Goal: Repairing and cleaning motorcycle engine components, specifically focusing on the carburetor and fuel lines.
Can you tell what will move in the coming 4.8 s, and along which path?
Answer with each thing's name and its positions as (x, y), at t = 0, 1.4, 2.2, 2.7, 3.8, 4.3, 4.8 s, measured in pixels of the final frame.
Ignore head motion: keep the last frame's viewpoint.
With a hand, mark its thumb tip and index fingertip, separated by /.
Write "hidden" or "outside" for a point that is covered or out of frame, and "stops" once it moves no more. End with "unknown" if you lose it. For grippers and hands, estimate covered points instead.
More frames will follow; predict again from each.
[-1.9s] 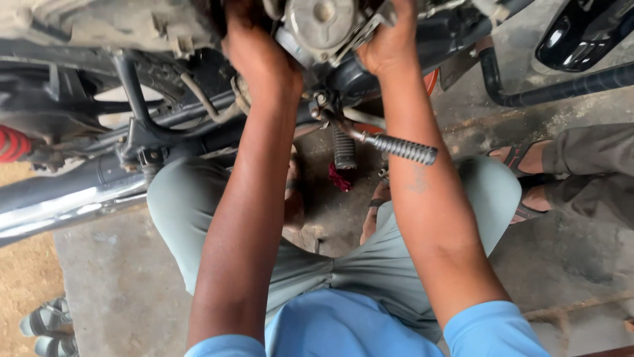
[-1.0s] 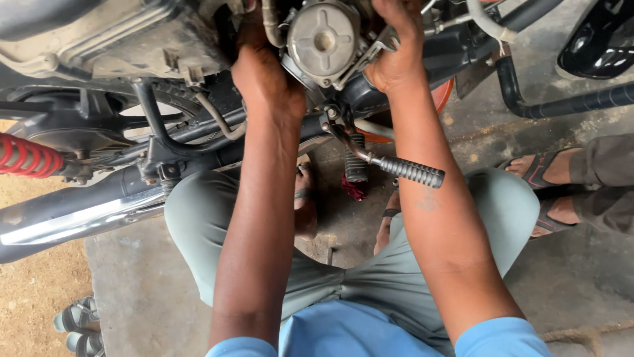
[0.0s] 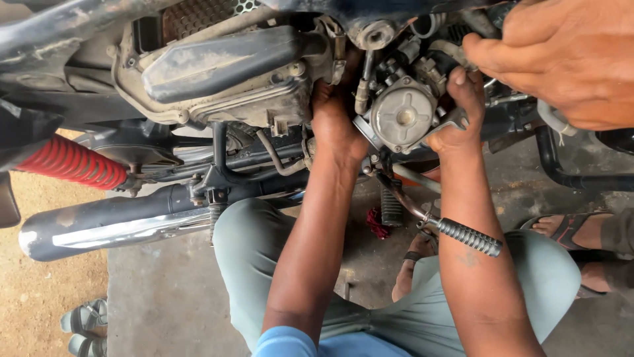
silver carburetor with round cap: (405, 116) (442, 106) (443, 94) (442, 102) (386, 116) (385, 125) (387, 125)
left hand: (336, 76)/(351, 57) (364, 101)/(367, 79) (366, 88)/(363, 76) (364, 91)/(365, 72) (335, 89)/(351, 71) (336, 95)/(353, 76) (336, 96)/(355, 84)
right hand: (458, 76)/(439, 52) (474, 79)/(453, 75) (538, 190)/(528, 173) unknown

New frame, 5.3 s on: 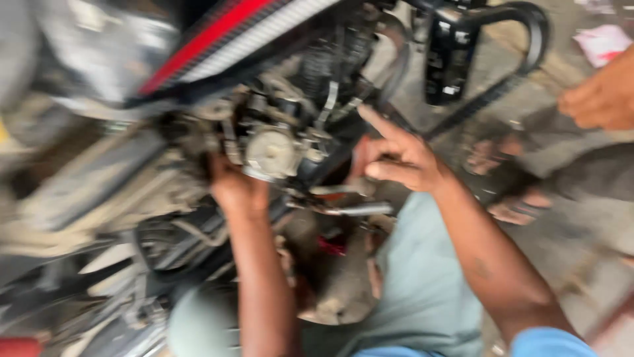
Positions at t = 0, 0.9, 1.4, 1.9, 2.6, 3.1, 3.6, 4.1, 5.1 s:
silver carburetor with round cap: (270, 155) (279, 158) (276, 164) (275, 170) (286, 165) (295, 152) (295, 152) (295, 150) (302, 142)
left hand: (217, 151)/(225, 129) (230, 150)/(246, 120) (222, 156)/(234, 130) (231, 158)/(246, 129) (222, 168)/(226, 143) (239, 163)/(238, 146) (236, 161)/(232, 147) (236, 158)/(231, 145) (241, 153)/(241, 140)
right hand: (373, 172)/(366, 115) (368, 220)/(365, 171) (380, 141)/(382, 119) (358, 185)/(349, 170) (409, 110)/(444, 79) (401, 104)/(430, 70) (400, 96)/(393, 106) (390, 99)/(384, 108) (387, 100)/(381, 110)

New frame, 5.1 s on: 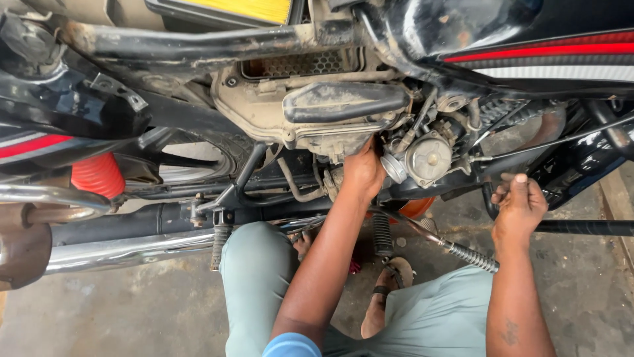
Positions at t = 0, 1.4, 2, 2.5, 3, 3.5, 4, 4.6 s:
silver carburetor with round cap: (431, 159) (427, 157) (425, 155) (428, 155) (412, 154) (396, 153) (396, 153) (404, 157)
left hand: (372, 132)/(379, 121) (381, 120)/(395, 108) (383, 119)/(399, 112) (385, 119)/(401, 107) unknown
right hand: (521, 174)/(505, 178) (529, 182)/(513, 184) (511, 179)/(504, 180) (506, 183)/(503, 182) (468, 213)/(480, 194) (454, 241)/(456, 210) (460, 247)/(457, 215) (464, 251)/(458, 217)

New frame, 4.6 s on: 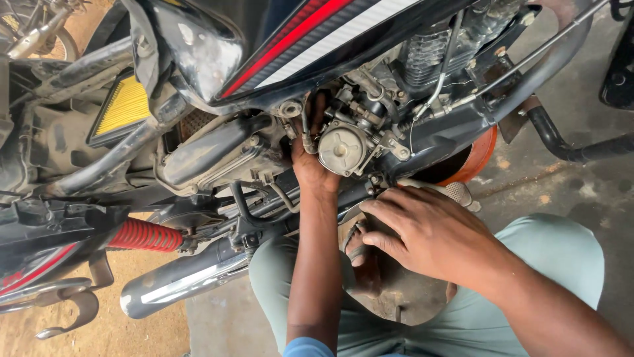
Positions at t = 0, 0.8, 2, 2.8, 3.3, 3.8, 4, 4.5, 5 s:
silver carburetor with round cap: (340, 149) (340, 148) (298, 163) (310, 165) (318, 163) (326, 165) (331, 168) (330, 172) (317, 175)
throttle cable with bent metal end: (439, 86) (439, 86) (439, 86) (454, 77) (447, 80) (452, 84) (448, 89) (444, 91) (449, 86)
left hand: (299, 121)/(308, 96) (297, 129)/(306, 101) (283, 137)/(297, 123) (288, 135)/(308, 122) (292, 132)/(314, 122) (301, 132)/(322, 121) (305, 136)/(327, 127) (304, 136)/(327, 123) (291, 143)/(315, 118)
right hand: (369, 241)/(367, 204) (370, 239)/(368, 202) (429, 180)/(414, 170) (526, 74)/(488, 115) (510, 80)/(471, 109) (509, 83)/(472, 111) (500, 90)/(463, 117) (494, 87)/(456, 118) (533, 65)/(496, 82)

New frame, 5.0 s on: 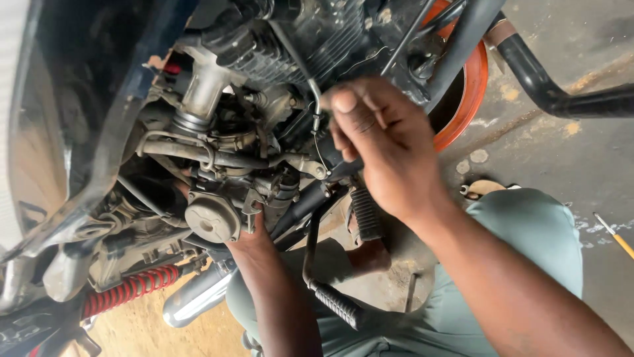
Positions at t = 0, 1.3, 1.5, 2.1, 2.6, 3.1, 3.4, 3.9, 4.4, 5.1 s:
silver carburetor with round cap: (211, 220) (210, 224) (213, 222) (217, 225) (248, 194) (253, 156) (139, 242) (170, 222) (187, 207) (209, 209)
dusty gray rubber hose: (170, 169) (170, 169) (170, 169) (170, 169) (170, 169) (170, 169) (170, 169) (170, 169) (170, 169) (177, 223)
left hand: (177, 192)/(189, 162) (173, 188)/(188, 179) (176, 190)/(189, 178) (186, 199)/(197, 195) (201, 184)/(207, 173) (219, 179)/(204, 165) (205, 189)/(209, 184) (193, 188)/(184, 178) (199, 169)/(202, 157) (211, 167)/(212, 151)
right hand: (344, 104)/(326, 117) (273, 207)/(267, 170) (279, 206)/(276, 170) (277, 209)/(277, 176) (248, 230)/(243, 207) (148, 293)/(138, 281) (130, 267)/(109, 260) (157, 253)/(144, 248) (172, 236)/(162, 229) (182, 257)/(167, 247)

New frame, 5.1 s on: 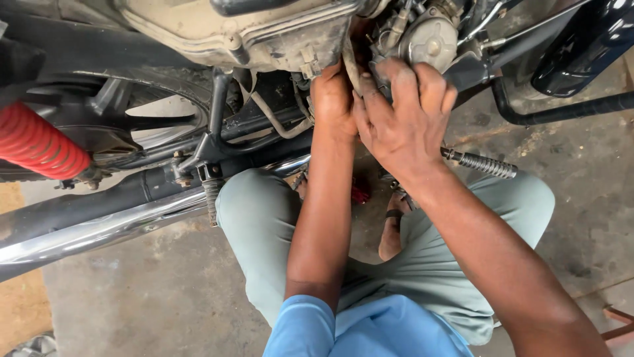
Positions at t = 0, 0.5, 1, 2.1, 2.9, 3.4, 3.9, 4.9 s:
dusty gray rubber hose: (352, 67) (353, 61) (359, 60) (336, 102) (362, 166) (357, 160) (346, 137) (372, 163)
left hand: (338, 50)/(352, 35) (339, 72)/(349, 56) (345, 68)/(360, 66) (335, 77)/(348, 68) (350, 113)/(351, 102) (355, 131)/(368, 119) (327, 129)/(328, 113) (370, 174)/(386, 151)
right hand: (365, 100)/(367, 76) (378, 84)/(391, 63) (385, 77)/(398, 59) (383, 167)/(391, 170) (423, 214)/(420, 203) (380, 187)/(393, 149) (384, 175)/(377, 161) (398, 158)/(393, 154)

